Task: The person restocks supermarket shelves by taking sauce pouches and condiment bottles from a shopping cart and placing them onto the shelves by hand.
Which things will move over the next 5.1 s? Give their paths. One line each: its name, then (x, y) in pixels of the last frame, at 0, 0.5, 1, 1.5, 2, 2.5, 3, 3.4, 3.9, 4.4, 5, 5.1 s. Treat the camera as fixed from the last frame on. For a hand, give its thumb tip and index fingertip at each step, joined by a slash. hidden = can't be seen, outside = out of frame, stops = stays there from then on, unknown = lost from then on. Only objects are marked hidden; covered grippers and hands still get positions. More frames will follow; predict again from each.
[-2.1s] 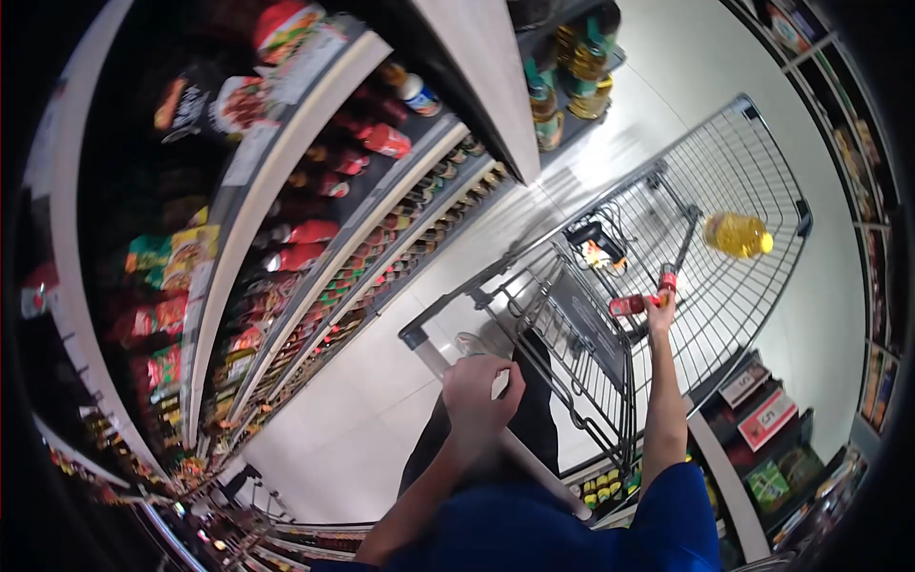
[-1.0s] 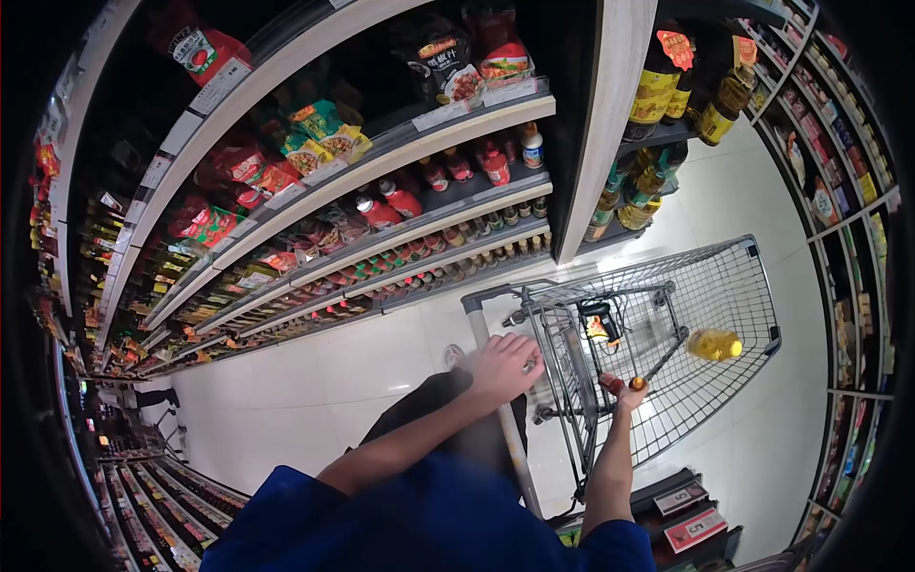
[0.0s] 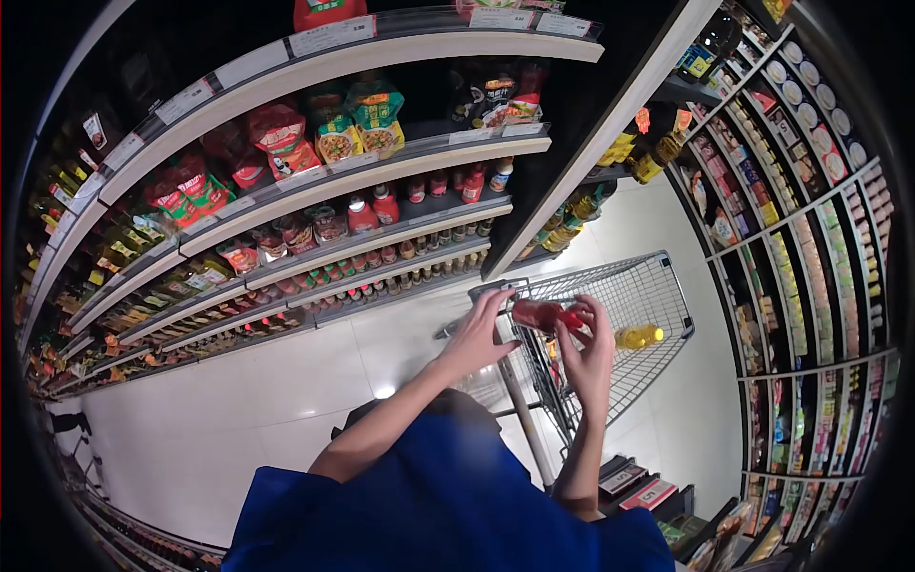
ketchup bottle with red cap: (545, 316) (404, 342) (337, 353) (385, 258) (423, 190) (413, 145) (409, 189) (428, 213) (438, 227) (430, 231) (434, 202) (433, 196)
left hand: (518, 342)/(512, 292) (413, 381)/(408, 345) (309, 356)/(366, 381) (380, 276)/(403, 279) (433, 232)/(430, 202) (429, 185)/(422, 149) (397, 182)/(428, 210) (408, 196)/(441, 225) (418, 215)/(443, 243) (410, 223)/(436, 250) (389, 257)/(405, 267) (383, 258)/(399, 266)
right hand: (562, 324)/(578, 298) (421, 298)/(444, 274) (348, 299)/(331, 303) (400, 193)/(376, 217) (448, 133)/(406, 148) (445, 85)/(394, 115) (433, 133)/(402, 154) (438, 167)/(437, 184) (448, 188)/(444, 214) (429, 205)/(429, 232) (435, 195)/(439, 201) (432, 191)/(437, 197)

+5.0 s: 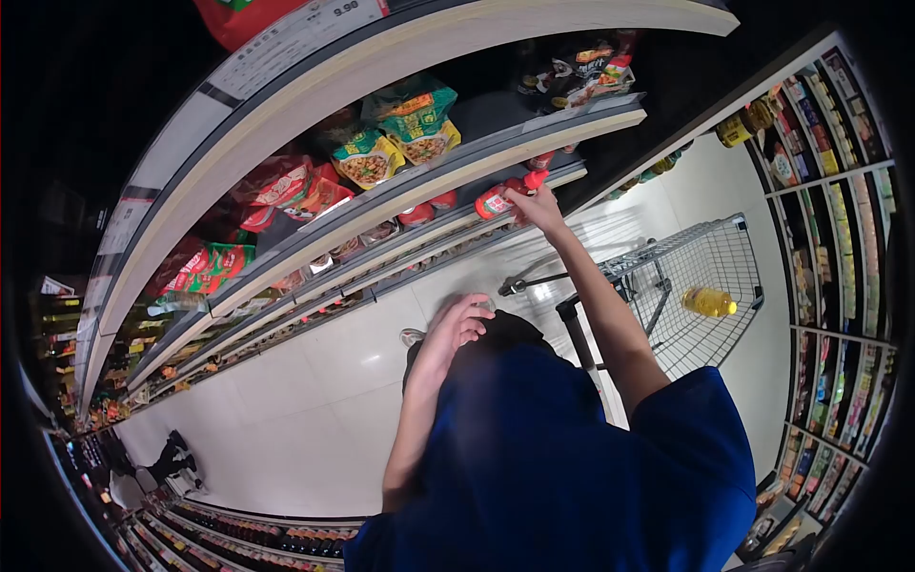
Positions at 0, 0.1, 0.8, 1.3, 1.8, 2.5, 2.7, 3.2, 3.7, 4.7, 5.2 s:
ketchup bottle with red cap: (505, 197) (501, 185) (503, 179) (523, 168) (533, 162) stops
left hand: (466, 297)/(485, 299) (459, 300)/(478, 301) (466, 310)/(483, 311) (475, 315)/(491, 316) (477, 322)/(492, 321) (464, 337)/(479, 338) (472, 355)/(487, 355) (472, 420)/(488, 418) (547, 393)/(551, 391) (618, 351)/(622, 346) (624, 352)/(628, 348)
right hand: (505, 190)/(510, 194) (500, 182)/(505, 184) (501, 169)/(507, 175) (513, 177)/(535, 156) (523, 171)/(544, 154) (605, 210)/(606, 205) (631, 271)/(630, 267) (614, 351)/(614, 347) (666, 340)/(662, 333) (618, 347)/(629, 338) (625, 337)/(628, 334)

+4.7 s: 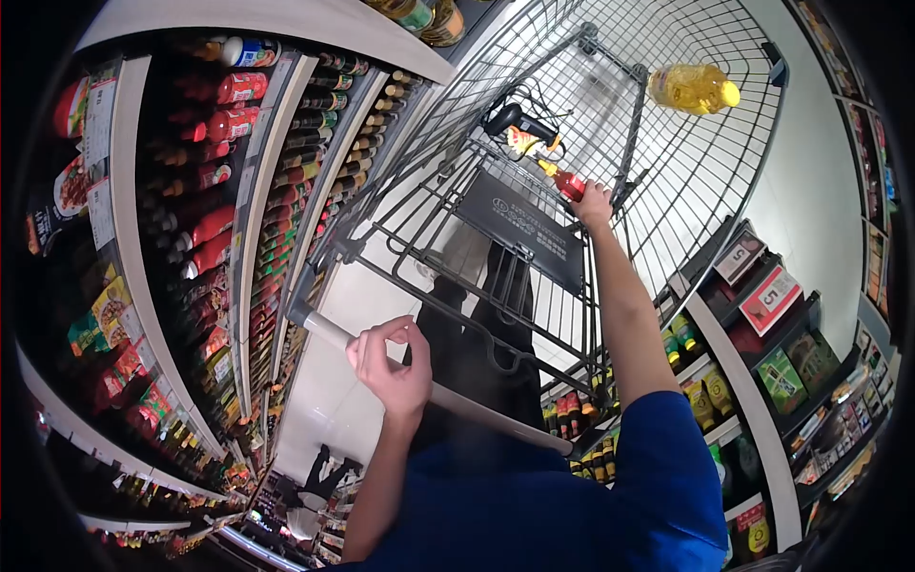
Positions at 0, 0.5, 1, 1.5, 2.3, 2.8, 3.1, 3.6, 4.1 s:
ketchup bottle with yellow cap: (569, 184) (566, 177) (498, 339) (257, 501) (193, 399) (196, 331) (200, 327) (180, 342) (183, 339)
left hand: (408, 327)/(406, 320) (412, 331)/(409, 326) (339, 431)/(336, 425) (285, 495)/(304, 485) (227, 443)/(244, 422) (224, 368)/(241, 352) (220, 369)/(235, 353) (205, 367)/(230, 353) (210, 366)/(232, 346)
right hand: (572, 205)/(588, 184) (558, 199)/(568, 187) (490, 384)/(470, 339) (249, 529)/(222, 483) (168, 381)/(175, 376) (167, 323)/(183, 303) (175, 309)/(193, 294) (148, 341)/(162, 329) (150, 338)/(164, 326)

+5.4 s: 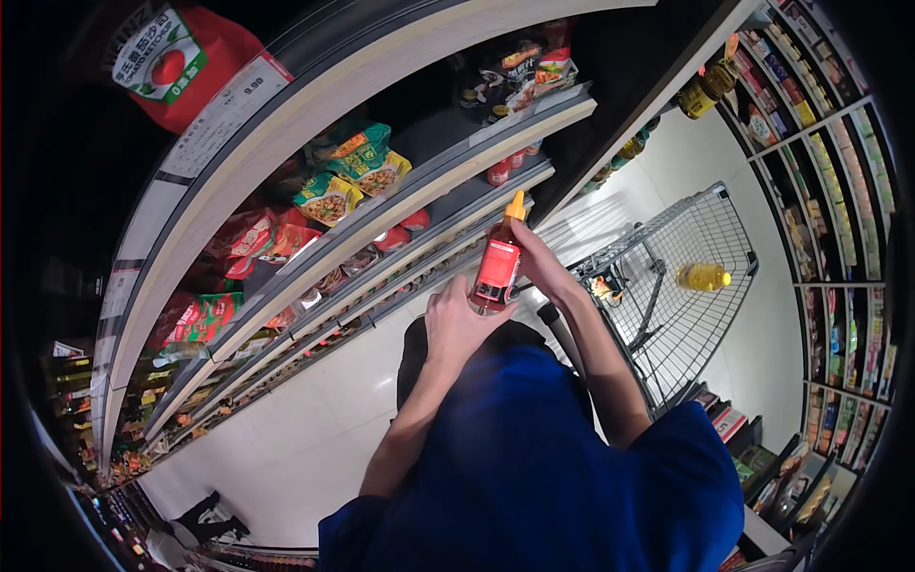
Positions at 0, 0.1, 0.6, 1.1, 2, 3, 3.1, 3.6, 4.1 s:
ketchup bottle with yellow cap: (499, 263) (500, 261) (508, 261) (496, 253) (447, 200) stops
metal wire shopping cart: (662, 287) (662, 287) (662, 287) (662, 287) (662, 287) (662, 287) (662, 287) (652, 290) (642, 277)
left hand: (514, 306)/(469, 296) (513, 304)/(469, 293) (519, 300)/(490, 298) (472, 316)/(454, 313) (472, 385)/(465, 381) (501, 502)/(497, 489) (508, 505)/(505, 492) (584, 461)/(573, 440) (637, 429)/(632, 418)
right hand: (514, 221)/(490, 232) (516, 217)/(489, 230) (495, 214)/(482, 232) (484, 221)/(484, 232) (442, 213)/(459, 184) (510, 456)/(516, 436) (522, 458)/(526, 440) (628, 458)/(624, 448) (697, 418)/(692, 411)

